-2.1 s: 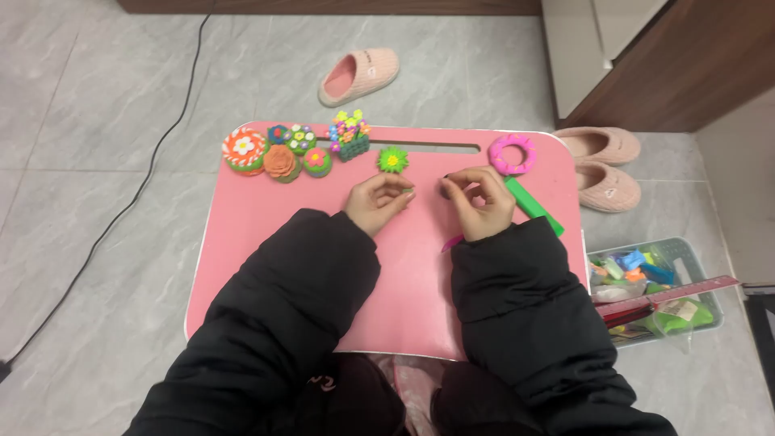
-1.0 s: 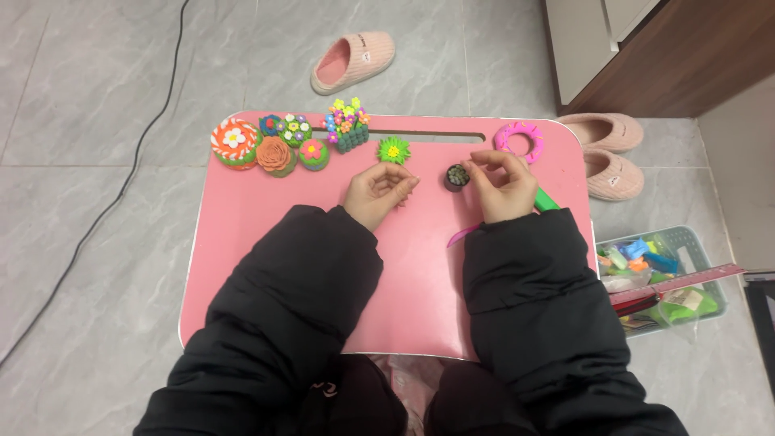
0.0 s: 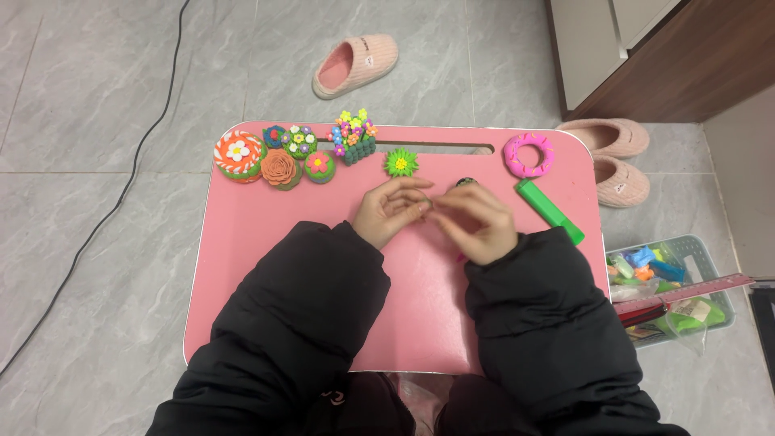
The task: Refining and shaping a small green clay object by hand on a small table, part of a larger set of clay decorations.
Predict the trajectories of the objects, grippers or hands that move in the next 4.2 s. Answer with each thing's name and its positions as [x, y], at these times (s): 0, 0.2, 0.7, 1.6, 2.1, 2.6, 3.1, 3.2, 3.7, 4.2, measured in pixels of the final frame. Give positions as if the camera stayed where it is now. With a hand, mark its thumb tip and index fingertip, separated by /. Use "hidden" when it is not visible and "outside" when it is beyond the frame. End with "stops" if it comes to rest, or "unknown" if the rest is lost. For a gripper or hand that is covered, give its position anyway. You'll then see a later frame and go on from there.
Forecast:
left hand: [422, 205]/[426, 187] [421, 210]/[421, 184] [425, 216]/[426, 194] [419, 213]/[424, 199] [420, 212]/[425, 201] [420, 213]/[424, 202] [422, 211]/[425, 202] [423, 211]/[426, 200] [424, 216]/[427, 196] [426, 218]/[428, 204]
right hand: [435, 210]/[437, 200] [434, 213]/[430, 209] [431, 215]/[432, 215] [441, 209]/[443, 207] [453, 200]/[454, 205] [485, 190]/[487, 182] [485, 184]/[485, 187] [492, 180]/[490, 183] [434, 219]/[432, 210] [432, 222]/[431, 217]

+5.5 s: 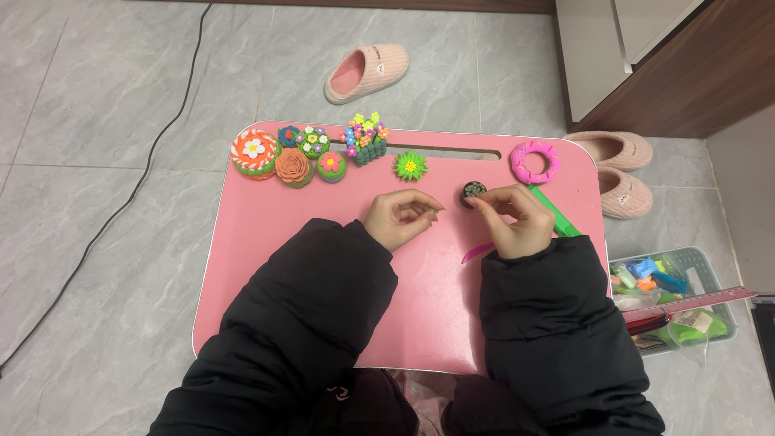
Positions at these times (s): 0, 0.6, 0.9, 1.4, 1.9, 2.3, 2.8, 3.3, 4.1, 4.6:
small green clay lump: [436, 212] [436, 211] [436, 210] [432, 199] [424, 190] [423, 189] [425, 189] [424, 189] [426, 189] [432, 192]
left hand: [431, 218]/[439, 209] [430, 218]/[438, 209] [431, 218]/[439, 209] [430, 201]/[426, 192] [423, 193]/[428, 183] [421, 191]/[425, 194] [423, 191]/[424, 199] [422, 190]/[425, 196] [424, 189]/[427, 195] [432, 199]/[434, 190]
right hand: [472, 197]/[481, 195] [487, 189]/[493, 183] [483, 191]/[486, 185] [455, 204]/[453, 204] [447, 204]/[448, 194] [443, 213]/[450, 204] [468, 194]/[466, 189] [490, 187]/[504, 184] [495, 185]/[492, 187] [519, 179]/[516, 170]

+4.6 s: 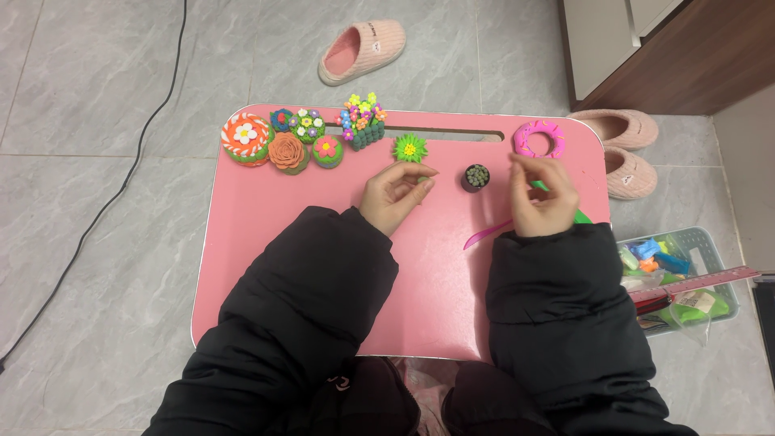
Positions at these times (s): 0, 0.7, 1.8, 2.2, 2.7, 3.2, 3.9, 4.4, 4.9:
small green clay lump: [431, 178] [437, 194] [441, 198] [441, 197] [438, 195] [435, 181] [434, 181] [431, 190] [433, 193]
left hand: [431, 184]/[433, 175] [435, 198]/[434, 175] [436, 204]/[434, 184] [435, 201]/[433, 184] [435, 200]/[436, 184] [435, 184]/[437, 173] [432, 187]/[431, 178] [430, 198]/[428, 188] [432, 198]/[431, 191]
right hand: [521, 163]/[518, 153] [449, 194]/[446, 188] [464, 187]/[454, 184] [464, 188]/[465, 193] [455, 191]/[459, 187] [448, 197]/[451, 192] [461, 187]/[466, 183] [488, 176]/[496, 167] [477, 185]/[483, 179]

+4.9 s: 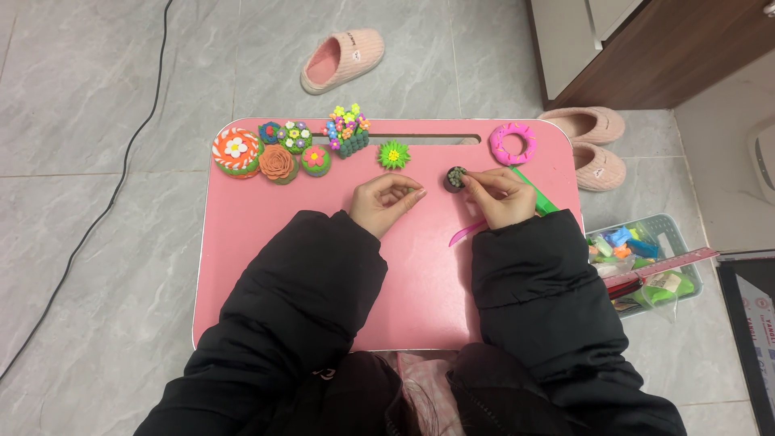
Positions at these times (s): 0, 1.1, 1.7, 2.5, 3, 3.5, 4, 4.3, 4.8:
right hand: [461, 180]/[467, 175] [477, 187]/[481, 183] [440, 196]/[439, 186] [427, 198]/[427, 196] [431, 200]/[430, 200] [442, 204]/[439, 206] [445, 199]/[439, 207] [443, 204]/[444, 201] [439, 200]/[437, 196]

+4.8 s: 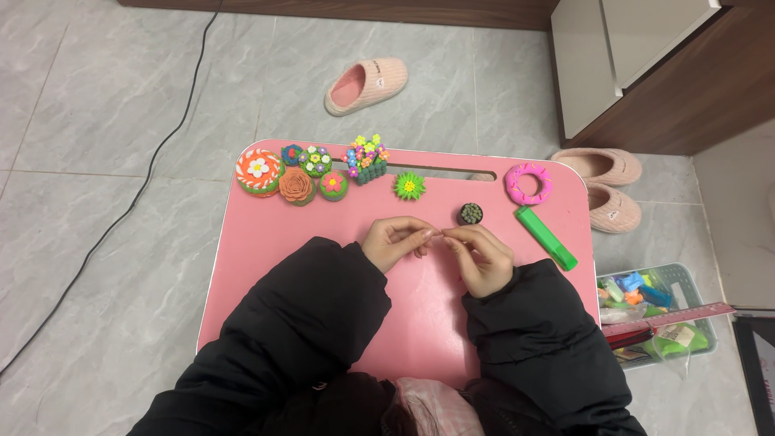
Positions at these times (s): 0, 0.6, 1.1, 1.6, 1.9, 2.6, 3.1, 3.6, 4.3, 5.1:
left hand: [427, 233]/[434, 232] [423, 229]/[429, 228] [422, 229]/[427, 226] [422, 228]/[427, 224] [423, 227]/[427, 224] [424, 229]/[429, 226] [422, 229]/[429, 214] [421, 232]/[426, 213] [423, 237]/[429, 224] [423, 232]/[430, 224]
right hand: [444, 236]/[442, 232] [453, 230]/[453, 231] [475, 193]/[480, 189] [486, 201]/[486, 203] [485, 201]/[492, 198] [473, 204]/[474, 202] [439, 231]/[442, 218] [429, 241]/[428, 237] [446, 227]/[439, 223] [441, 229]/[445, 228]

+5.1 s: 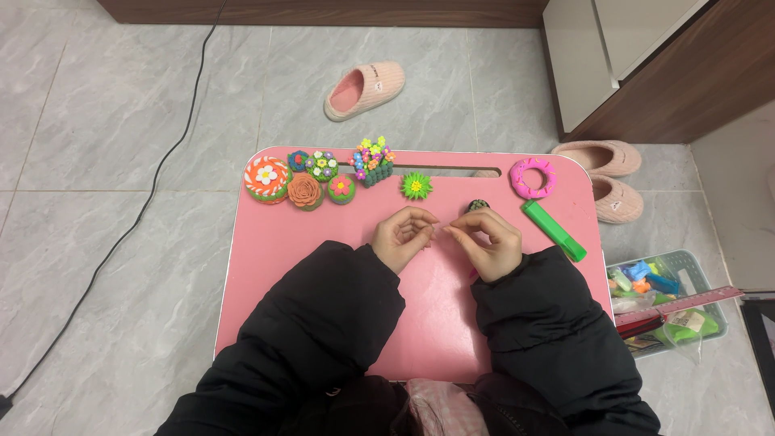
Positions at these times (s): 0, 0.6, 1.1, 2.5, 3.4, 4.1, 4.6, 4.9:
right hand: [448, 226]/[451, 224] [461, 212]/[454, 211] [454, 218]/[455, 216] [476, 204]/[476, 199] [444, 227]/[442, 218] [443, 232]/[444, 231] [457, 218]/[450, 215] [460, 212]/[453, 211]

